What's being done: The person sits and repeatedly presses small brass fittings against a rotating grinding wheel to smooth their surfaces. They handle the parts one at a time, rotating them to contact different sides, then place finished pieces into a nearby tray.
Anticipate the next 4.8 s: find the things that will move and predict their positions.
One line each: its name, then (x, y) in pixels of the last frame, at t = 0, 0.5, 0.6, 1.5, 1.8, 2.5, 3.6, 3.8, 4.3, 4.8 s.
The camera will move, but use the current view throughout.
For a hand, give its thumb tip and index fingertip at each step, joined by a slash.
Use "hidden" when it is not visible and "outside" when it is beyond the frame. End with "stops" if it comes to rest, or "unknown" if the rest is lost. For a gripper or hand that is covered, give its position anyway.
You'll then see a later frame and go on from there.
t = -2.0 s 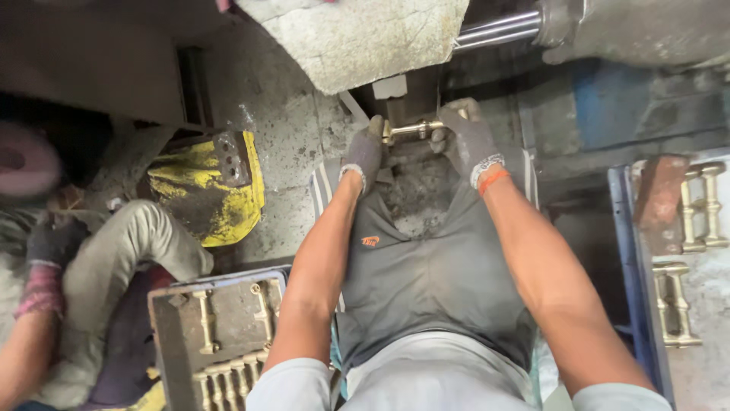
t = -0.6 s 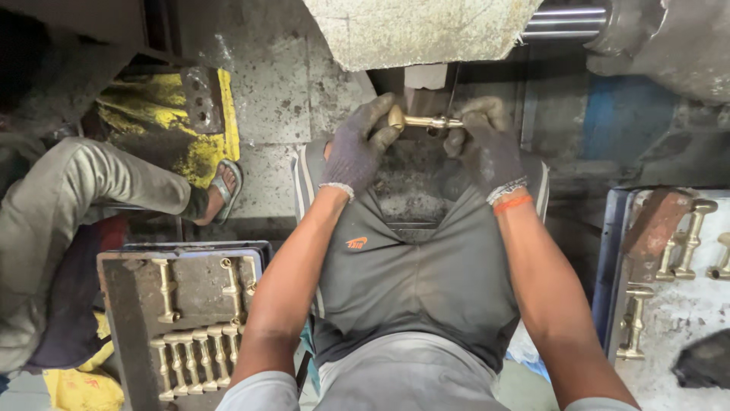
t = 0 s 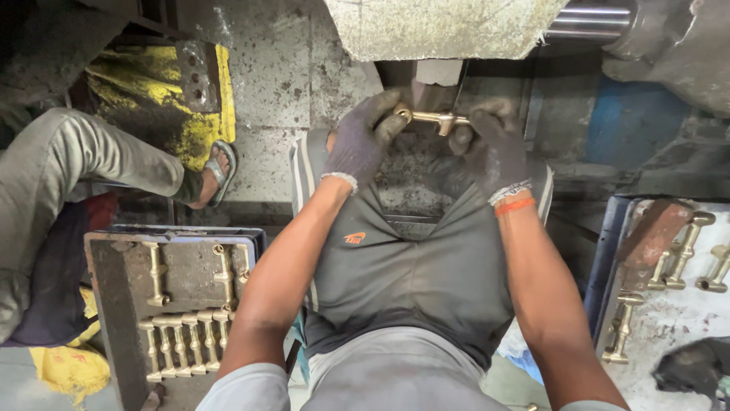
brass fitting with T-shaped ends: (437, 118) (439, 121) (442, 121) (438, 118) (438, 144) (444, 128) (439, 126) (435, 125) (443, 133) (438, 152)
left hand: (406, 116)/(396, 93) (399, 109)/(397, 109) (402, 106)/(400, 107) (405, 82)/(404, 113) (392, 138)/(398, 118) (407, 134)/(400, 99) (400, 111)/(399, 118) (397, 107)/(398, 118) (396, 103)/(403, 128) (406, 115)/(410, 124)
right hand: (472, 115)/(484, 114) (469, 118)/(479, 115) (470, 116)/(481, 113) (480, 110)/(488, 108) (481, 134)/(485, 128) (483, 120)/(487, 115) (471, 117)/(478, 114) (469, 118)/(476, 113) (473, 128)/(481, 123) (459, 173)/(467, 161)

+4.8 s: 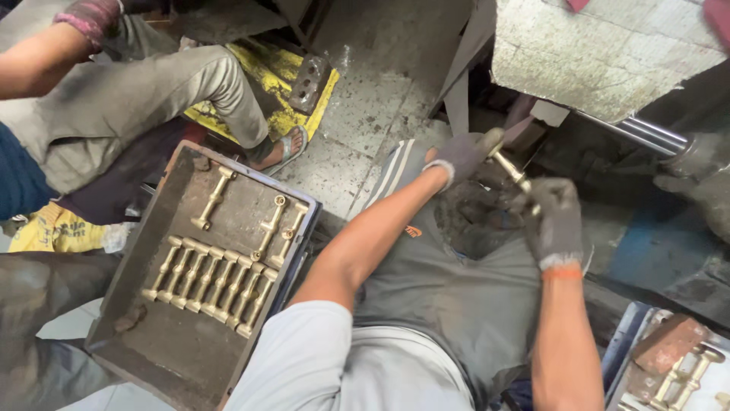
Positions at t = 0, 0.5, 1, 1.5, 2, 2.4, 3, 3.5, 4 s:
brass fitting with T-shaped ends: (513, 172) (501, 200) (498, 188) (496, 186) (501, 188) (503, 190) (498, 183) (492, 181) (500, 191)
left hand: (497, 136)/(489, 151) (503, 173)/(508, 155) (505, 160)/(513, 159) (500, 158)/(510, 164) (502, 163)/(506, 176) (503, 164)/(510, 172) (496, 161)/(503, 169) (489, 161)/(495, 168) (510, 159)/(520, 165)
right hand: (532, 186)/(539, 182) (480, 208)/(481, 195) (482, 193)/(484, 179) (481, 189)/(482, 178) (491, 186)/(488, 183) (495, 183)/(491, 183) (492, 176)/(490, 174) (487, 175)/(482, 176) (484, 189)/(487, 184)

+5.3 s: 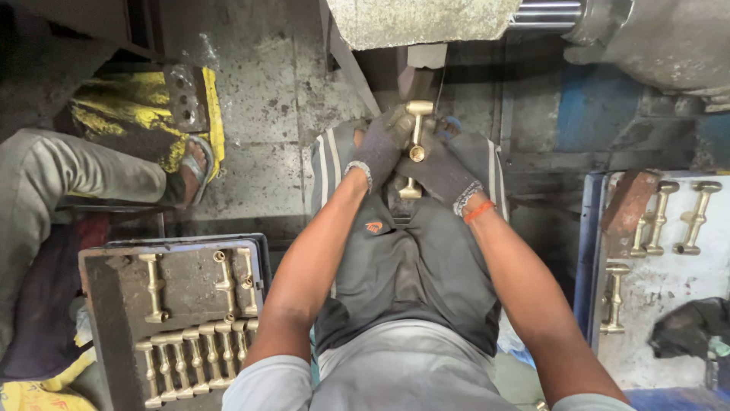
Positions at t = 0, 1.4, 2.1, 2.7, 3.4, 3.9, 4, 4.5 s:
brass fitting with T-shaped ends: (416, 148) (420, 137) (414, 166) (433, 178) (413, 153) (412, 155) (413, 152) (417, 146)
left hand: (410, 119)/(424, 114) (411, 115)/(422, 118) (414, 147)/(422, 124) (417, 171)/(415, 147) (410, 123)/(421, 123) stops
right hand: (396, 164)/(393, 140) (405, 139)/(404, 138) (400, 186)/(394, 154) (418, 199)/(417, 170) (396, 169)/(391, 139) (395, 167)/(393, 151) (397, 166)/(395, 146) (405, 151)/(405, 143)

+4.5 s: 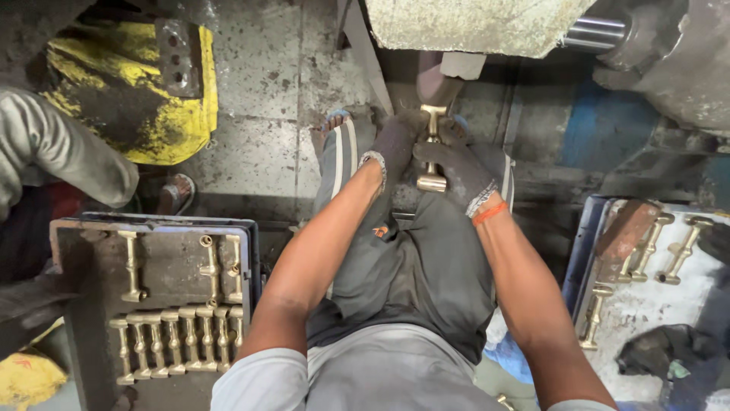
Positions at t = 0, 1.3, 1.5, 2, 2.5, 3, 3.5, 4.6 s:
brass fitting with T-shaped ends: (432, 146) (444, 209) (434, 206) (433, 163) (424, 156) (437, 152) (429, 145) (450, 198)
left hand: (424, 117)/(435, 123) (431, 178)/(454, 160) (454, 206)/(448, 172) (428, 131)/(441, 119) (417, 124)/(429, 123) (422, 126)/(423, 137) (420, 130)/(429, 124) (476, 234)/(477, 181)
right hand: (421, 150)/(421, 141) (430, 230)/(417, 213) (410, 234)/(399, 213) (410, 180)/(408, 158) (407, 174)/(404, 145) (416, 167)/(414, 152) (417, 154)/(417, 150) (420, 210)/(427, 171)

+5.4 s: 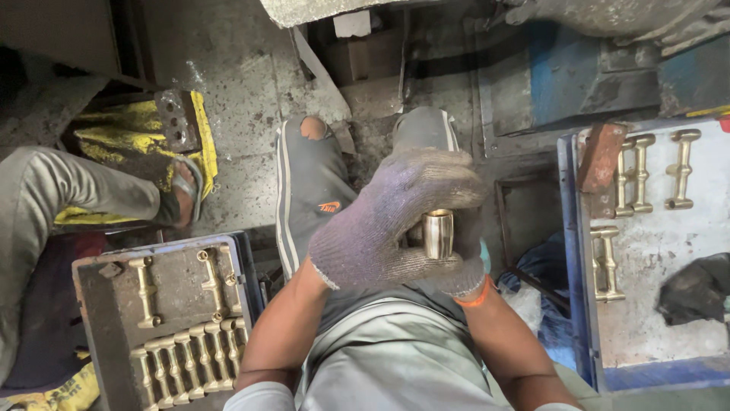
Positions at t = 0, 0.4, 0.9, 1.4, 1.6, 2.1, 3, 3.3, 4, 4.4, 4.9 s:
brass fitting with T-shaped ends: (437, 233) (439, 229) (435, 229) (418, 225) (402, 223) (363, 220) (369, 120) (366, 121) (534, 160) (658, 252) hidden
left hand: (455, 271)/(474, 196) (452, 266)/(476, 188) (450, 262)/(469, 191) (439, 257)/(445, 189) (430, 260)/(434, 185) (406, 270)/(411, 193) (368, 110)/(365, 98) (359, 100)/(361, 92) (313, 147)/(330, 140) (242, 183)/(249, 185) (143, 284)/(141, 277)
right hand: (468, 192)/(431, 179) (470, 198)/(444, 184) (479, 193)/(438, 178) (440, 192)/(413, 181) (439, 186)/(413, 174) (387, 226)/(387, 186) (366, 153)/(361, 134) (359, 149)/(355, 127) (505, 175)/(498, 157) (626, 257)/(642, 249) unknown

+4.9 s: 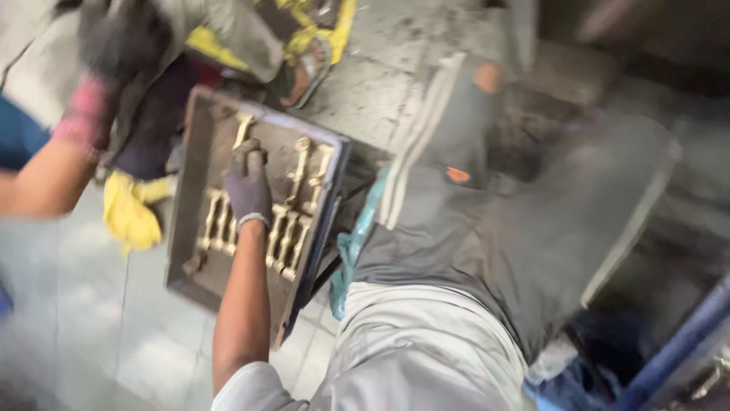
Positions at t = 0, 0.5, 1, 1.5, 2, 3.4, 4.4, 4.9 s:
brass fitting with T-shaped ends: (241, 139) (243, 142) (278, 179) (457, 182) (601, 60) (609, 70) (615, 73) (596, 79)
left hand: (254, 156)/(254, 147) (248, 169)/(235, 155) (266, 182)/(281, 190) (405, 130)/(448, 151) (601, 13)/(592, 14) (570, 129)/(574, 89) (581, 26)/(584, 28) (573, 21)/(554, 36)

